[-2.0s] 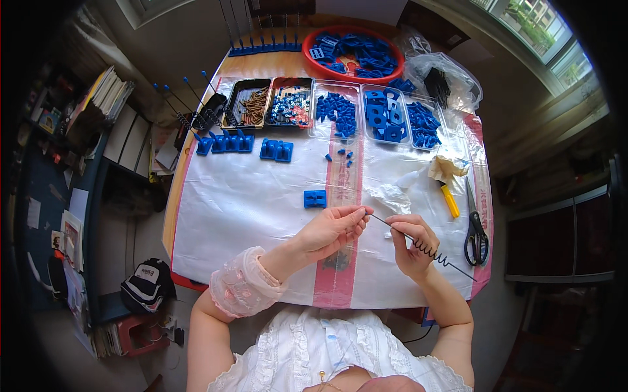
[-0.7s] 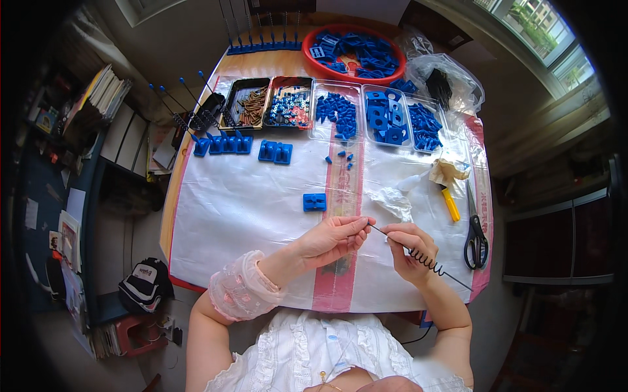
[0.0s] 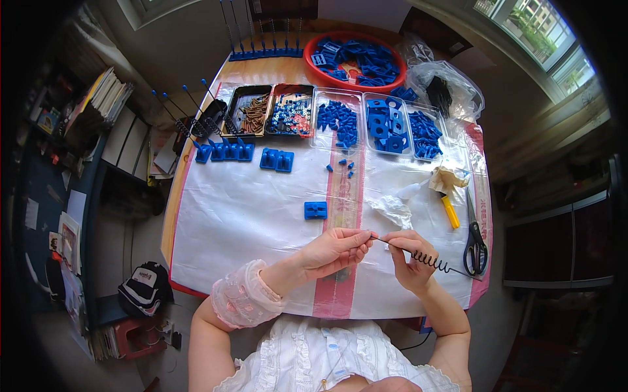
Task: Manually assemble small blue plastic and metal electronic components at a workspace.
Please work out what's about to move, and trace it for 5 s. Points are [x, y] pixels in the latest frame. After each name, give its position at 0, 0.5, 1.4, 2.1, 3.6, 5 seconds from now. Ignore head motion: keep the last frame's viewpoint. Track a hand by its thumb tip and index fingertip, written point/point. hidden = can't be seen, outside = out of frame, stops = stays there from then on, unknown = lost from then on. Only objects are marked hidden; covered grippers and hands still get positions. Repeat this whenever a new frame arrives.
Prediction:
black coiled antenna rod: [428, 260] [421, 249] [419, 233] [341, 219] [300, 190] [292, 191]
small white glue bottle: hidden hidden hidden [415, 193] [435, 196] [432, 211]
left hand: [366, 233]/[377, 237] [357, 223]/[359, 216] [309, 215]/[307, 195] [349, 228]/[349, 211] [311, 193]/[307, 187] [300, 190]/[299, 186]
right hand: [388, 244]/[392, 241] [396, 239]/[401, 237] [391, 228]/[392, 226] [371, 225]/[374, 221] [425, 201]/[430, 193] [435, 207]/[433, 210]

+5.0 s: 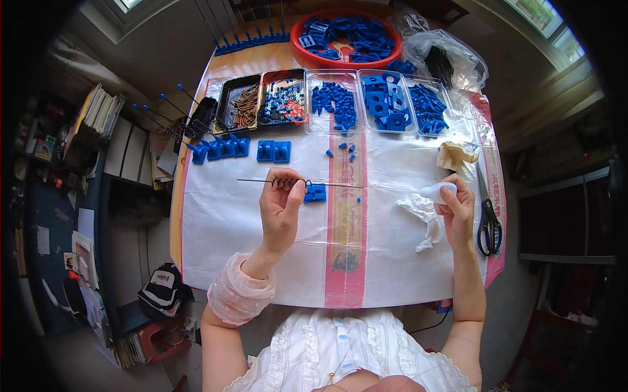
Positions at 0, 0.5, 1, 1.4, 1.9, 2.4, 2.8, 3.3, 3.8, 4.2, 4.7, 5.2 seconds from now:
black coiled antenna rod: [290, 183] [293, 185] [293, 184] [293, 181] [292, 180] [293, 179] [292, 180] [302, 191] [347, 158] [350, 150] [348, 142] [349, 139]
small white glue bottle: [441, 192] [443, 196] [441, 198] [439, 195] [438, 194] [437, 194] [440, 193] [450, 179] [448, 176] [415, 155] [409, 159] [408, 160]
left hand: [298, 182]/[297, 178] [303, 183]/[302, 181] [305, 186]/[304, 181] [301, 179]/[300, 176] [300, 178]/[299, 176] [301, 180]/[300, 177] [302, 181]/[300, 177] [315, 192]/[310, 187] [353, 170]/[346, 162] [357, 162]/[345, 156] [355, 154]/[345, 147] [354, 152]/[343, 144]
right hand: [444, 186]/[442, 190] [444, 192]/[443, 193] [443, 193]/[444, 195] [443, 189]/[443, 193] [440, 189]/[442, 194] [440, 188]/[442, 193] [446, 186]/[444, 190] [452, 186]/[449, 173] [439, 182]/[445, 171] [408, 158]/[420, 151] [406, 166]/[414, 153] [428, 170]/[433, 162]

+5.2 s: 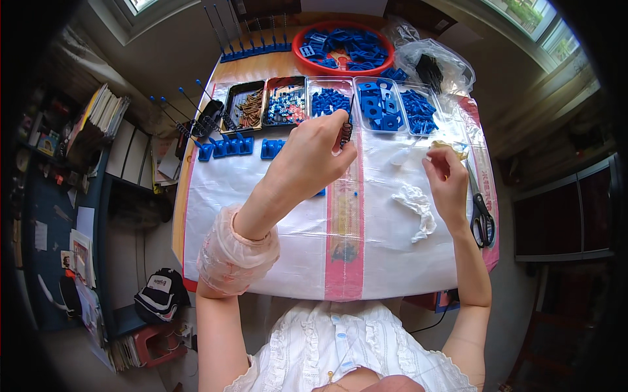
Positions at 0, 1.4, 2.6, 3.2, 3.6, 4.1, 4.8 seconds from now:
black coiled antenna rod: [346, 132] [366, 136] [383, 125] [399, 134] [409, 138] [392, 147] [388, 149]
left hand: [351, 144]/[341, 138] [354, 159]/[339, 142] [349, 203]/[350, 200] [353, 199]/[352, 195] stops
right hand: [419, 165]/[424, 157] [357, 154]/[358, 153] [370, 144]/[372, 143] [377, 153]/[377, 148] [379, 162]/[380, 155] [368, 171]/[369, 163] [365, 173]/[367, 166]

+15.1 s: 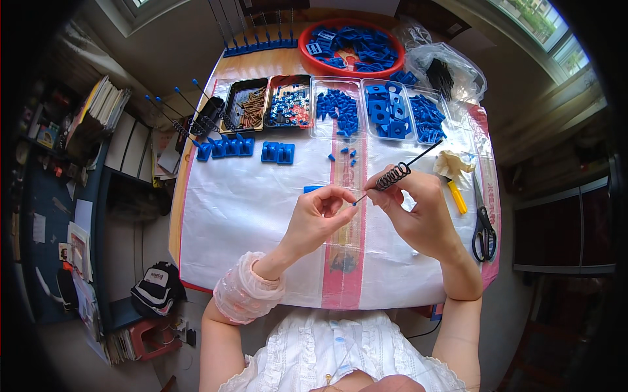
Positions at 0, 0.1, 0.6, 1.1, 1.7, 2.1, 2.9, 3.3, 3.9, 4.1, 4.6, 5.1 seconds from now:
black coiled antenna rod: [392, 176] [394, 177] [388, 178] [379, 173] [370, 168] [367, 179] [369, 188] [366, 185] [367, 188] [365, 188] [367, 189] [372, 191]
crumpled white tissue: [407, 203] [407, 203] [407, 203] [407, 203] [407, 203] [407, 203] [407, 203] [416, 216] [404, 217] [396, 217] [392, 215] [376, 216]
left hand: [354, 211]/[353, 203] [354, 211]/[353, 203] [354, 212]/[353, 204] [354, 212]/[353, 204] [339, 200]/[334, 178] [358, 203]/[360, 170] [366, 194]/[375, 184] [364, 192]/[372, 181] [363, 193]/[372, 184] [362, 192]/[371, 181] [363, 193]/[372, 182] [366, 198]/[375, 184]

